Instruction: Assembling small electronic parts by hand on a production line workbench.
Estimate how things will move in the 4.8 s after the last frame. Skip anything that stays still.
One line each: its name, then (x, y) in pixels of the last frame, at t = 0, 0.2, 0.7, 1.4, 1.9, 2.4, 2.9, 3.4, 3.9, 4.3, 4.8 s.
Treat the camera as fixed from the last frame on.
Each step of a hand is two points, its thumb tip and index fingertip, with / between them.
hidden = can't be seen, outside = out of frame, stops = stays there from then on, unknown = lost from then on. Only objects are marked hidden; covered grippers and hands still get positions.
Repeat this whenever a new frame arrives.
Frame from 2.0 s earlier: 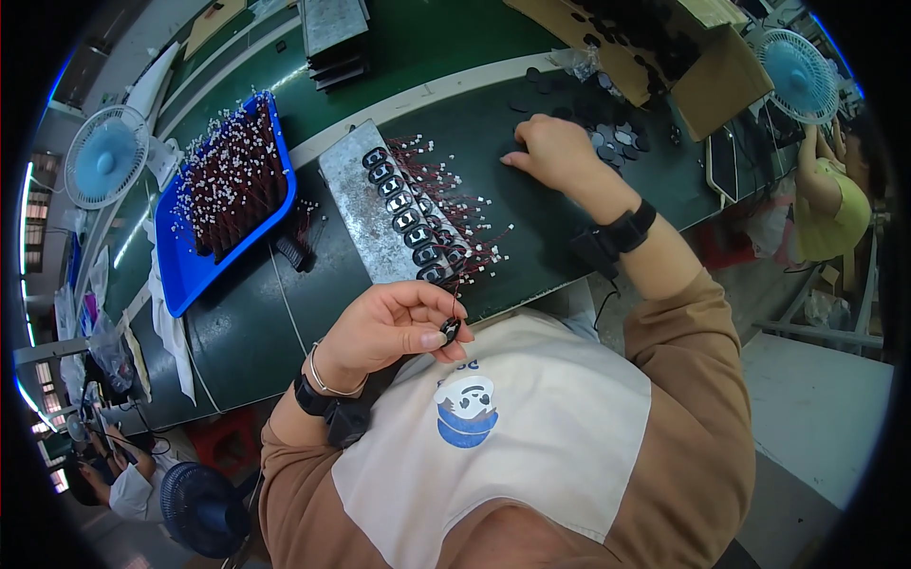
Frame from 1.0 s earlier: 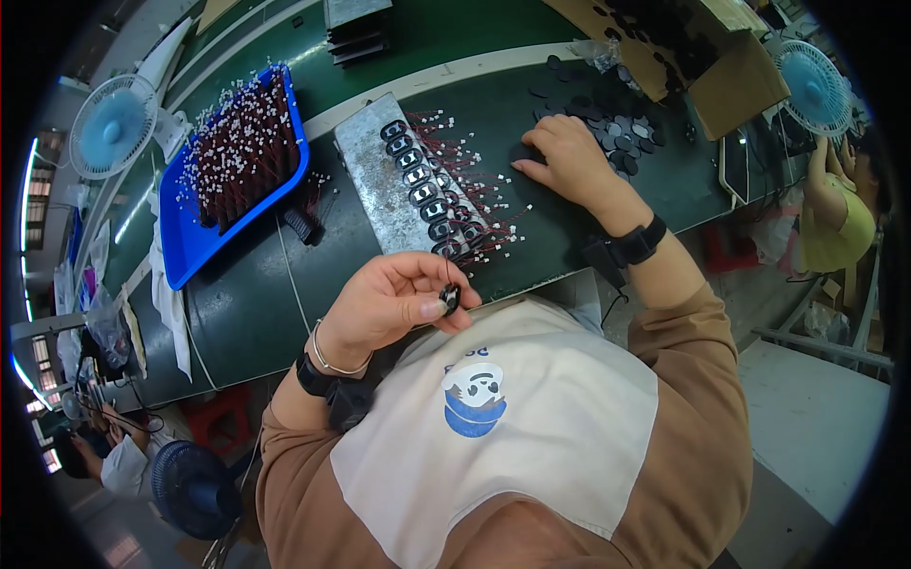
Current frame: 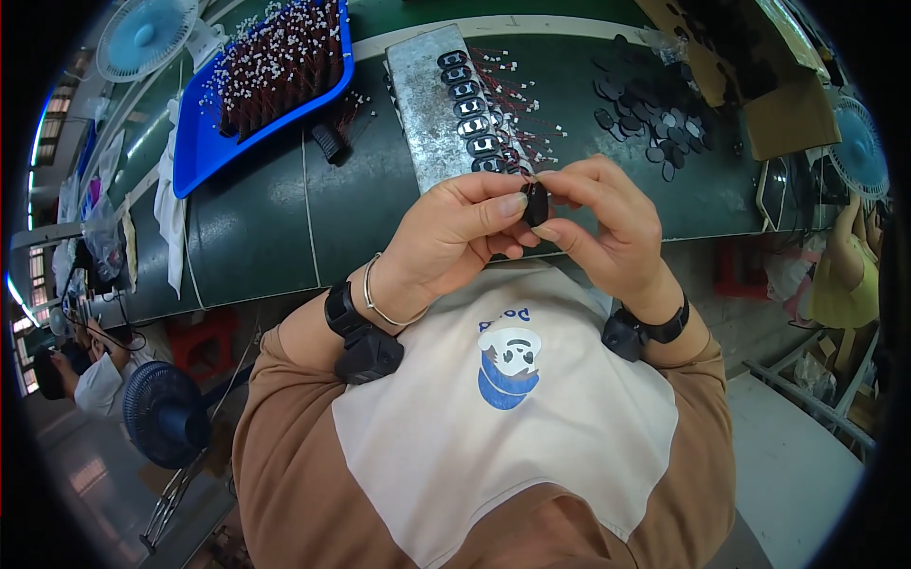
small black oval speaker with red wire: (534, 203) (534, 204) (533, 205) (516, 198) (518, 207) (520, 191) (525, 195) (516, 194) (516, 192) (439, 145) (364, 141)
black oval pad: (538, 205) (538, 205) (536, 207) (517, 197) (518, 208) (520, 191) (525, 195) (516, 194) (516, 192) (439, 145) (376, 149)
left hand: (509, 194)/(531, 185) (514, 196)/(534, 185) (516, 197)/(536, 186) (509, 207)/(524, 184) (501, 218)/(508, 196) (504, 208)/(507, 186) (509, 223)/(505, 199) (503, 220)/(498, 202) (498, 216)/(494, 200) (432, 173)/(427, 154) (359, 153)/(357, 147)
right hand: (540, 228)/(547, 184) (539, 231)/(549, 186) (541, 231)/(548, 182) (533, 226)/(546, 191) (526, 221)/(537, 199) (521, 194)/(527, 187) (521, 212)/(545, 196) (514, 211)/(536, 192) (511, 206)/(521, 180) (573, 173)/(577, 143) (657, 166)/(656, 162)

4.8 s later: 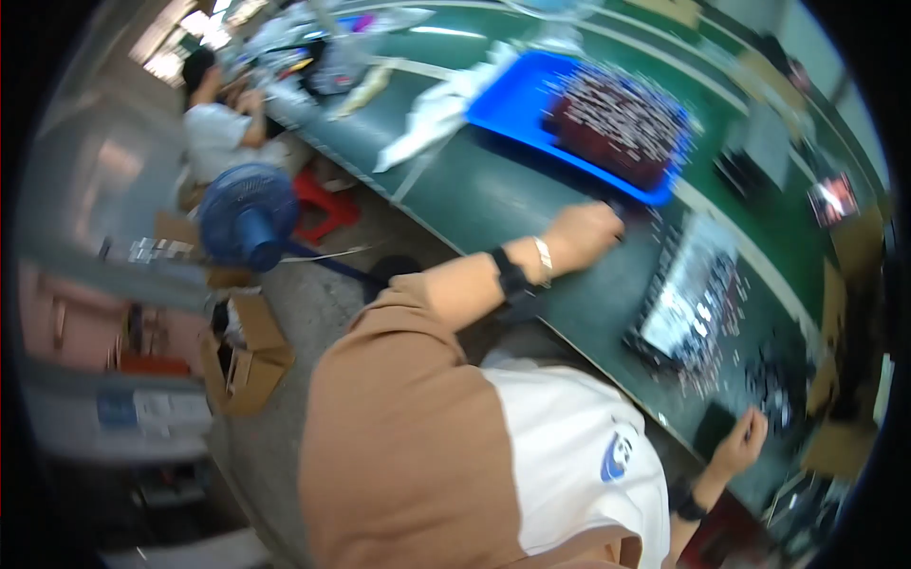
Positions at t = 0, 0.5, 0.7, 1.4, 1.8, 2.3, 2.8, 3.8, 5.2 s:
small black oval speaker with red wire: (618, 235) (603, 231) (605, 220) hidden hidden hidden hidden hidden hidden
black oval pad: (642, 260) (603, 231) hidden hidden hidden hidden hidden hidden hidden
small black oval speaker with red wire: (725, 265) (725, 265) (725, 265) (709, 250) (723, 246) (729, 228) (709, 359) (712, 369) (684, 388)
black oval pad: hidden hidden hidden hidden hidden hidden hidden (715, 367) (683, 387)
left hand: (608, 239)/(610, 234) (594, 235)/(596, 225) (598, 227)/(597, 215) (706, 252)/(717, 244) (719, 258)/(731, 257) (732, 255)/(738, 247) (702, 369)/(716, 358) (702, 381)/(717, 362) (682, 390)/(689, 386)
right hand: (749, 411)/(750, 408) (745, 408)/(745, 408) (745, 406)/(748, 406) (756, 358)/(763, 354) (764, 368)/(767, 366) (767, 372)/(768, 369) (720, 391)/(751, 367) (705, 384)/(715, 377) (685, 410)/(696, 406)

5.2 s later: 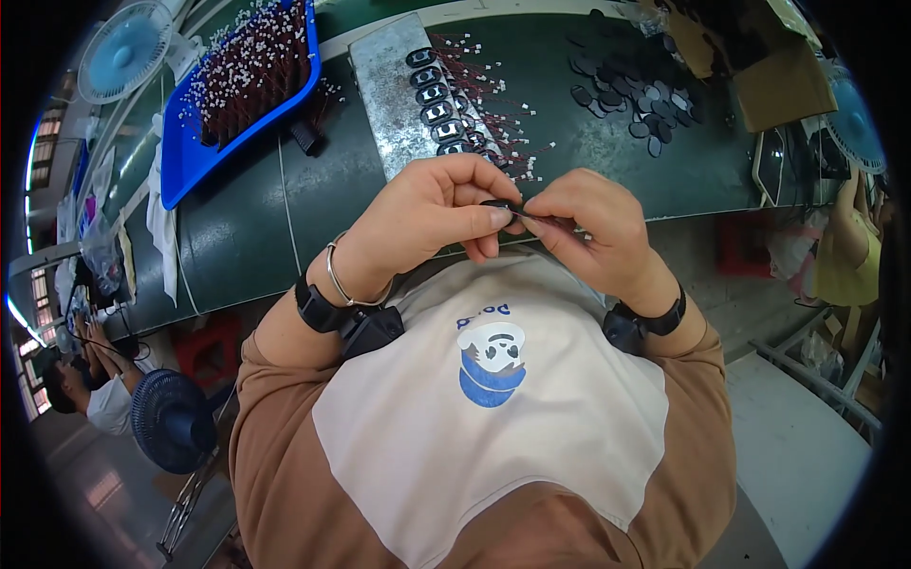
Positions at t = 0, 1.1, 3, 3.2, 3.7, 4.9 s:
small black oval speaker with red wire: (420, 58) (420, 58) (457, 219) (476, 200) (501, 185) (515, 185)
black oval pad: hidden hidden (569, 130) (552, 145) (525, 178) (517, 190)
left hand: (503, 212)/(514, 196) (510, 207)/(522, 197) (437, 226)/(470, 202) (471, 199)/(498, 173) (496, 200)/(514, 177) (491, 183)/(521, 173)
right hand: (536, 223)/(537, 212) (545, 228)/(539, 217) (577, 119)/(569, 125) (566, 132)/(555, 134) (547, 190)/(548, 153) (525, 219)/(518, 164)

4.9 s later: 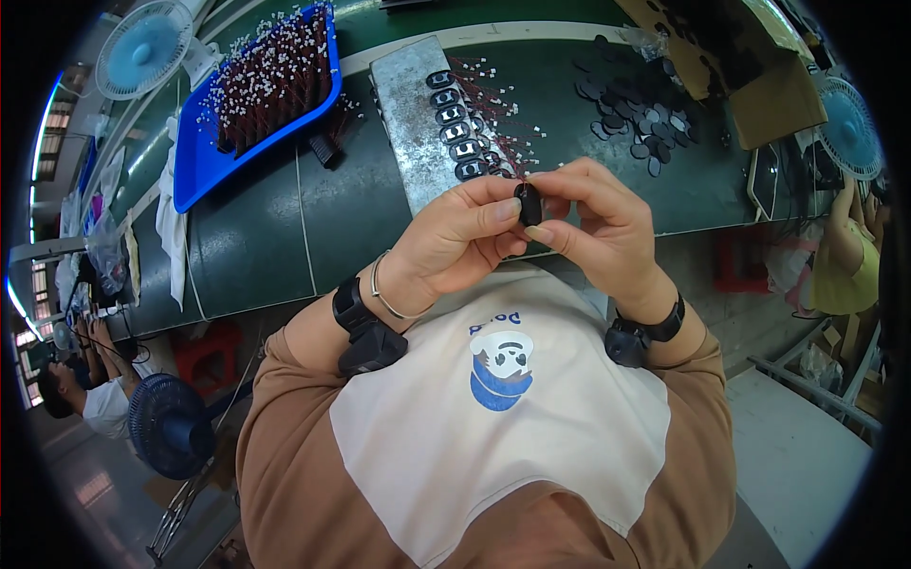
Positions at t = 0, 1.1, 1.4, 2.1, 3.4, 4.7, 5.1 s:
pile of black oval pads: (635, 114) (635, 114) (635, 114) (635, 114) (631, 92) (630, 122) (628, 108)
left hand: (507, 199)/(534, 190) (525, 208)/(539, 190) (525, 209)/(534, 190) (512, 215)/(517, 195) (302, 161)/(293, 154) (660, 515)/(680, 513) (662, 462)/(702, 435)
right hand: (537, 234)/(532, 182) (541, 220)/(548, 185) (535, 211)/(544, 183) (528, 206)/(545, 191) (623, 120)/(649, 93) (693, 105)/(686, 110) (644, 120)/(656, 98)

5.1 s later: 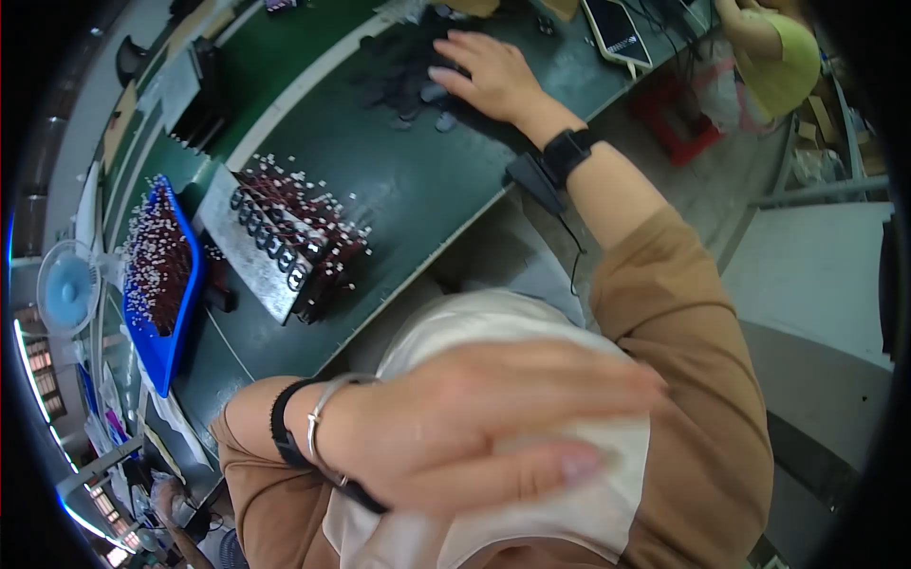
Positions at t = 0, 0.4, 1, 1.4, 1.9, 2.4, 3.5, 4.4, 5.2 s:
small black oval speaker with red wire: (238, 198) (238, 198) (238, 198) (238, 198) (238, 198) (238, 198) (244, 195) (196, 246) (205, 254)
pile of black oval pads: (420, 78) (415, 73) (429, 92) (401, 93) (413, 97) stops
left hand: (556, 472)/(630, 401) (332, 389)/(325, 347) (275, 333)/(272, 314) (276, 340)/(274, 322) (277, 348)/(274, 329) unknown
right hand: (439, 76)/(441, 46) (446, 127)/(430, 90) (378, 86)/(367, 57) (427, 123)/(395, 79) (459, 159)/(422, 109) (430, 219)/(390, 152) (408, 146)/(406, 126) (385, 150)/(387, 136) (388, 169)/(390, 150)

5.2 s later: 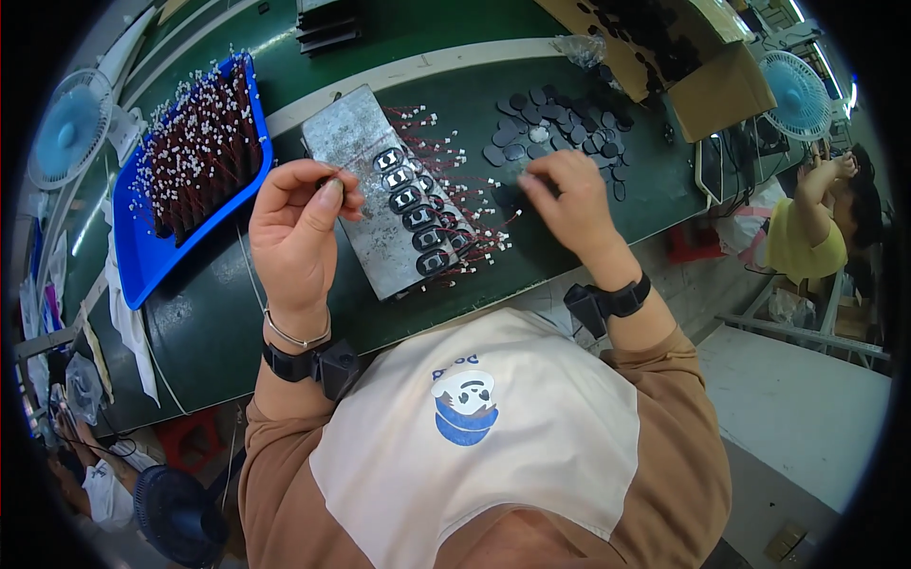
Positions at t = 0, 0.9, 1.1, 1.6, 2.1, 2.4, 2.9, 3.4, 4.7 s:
small black oval speaker with red wire: (327, 186) hidden hidden hidden (330, 186) (334, 187) (341, 188) (340, 190) (464, 270)
right hand: (517, 192)/(531, 178) (492, 192)/(499, 177) (491, 196)/(497, 178) (524, 167)/(530, 150) (518, 161)/(520, 154) (527, 160)/(529, 155) (535, 215)/(534, 202) (532, 208)/(531, 203) (495, 268)/(494, 255)

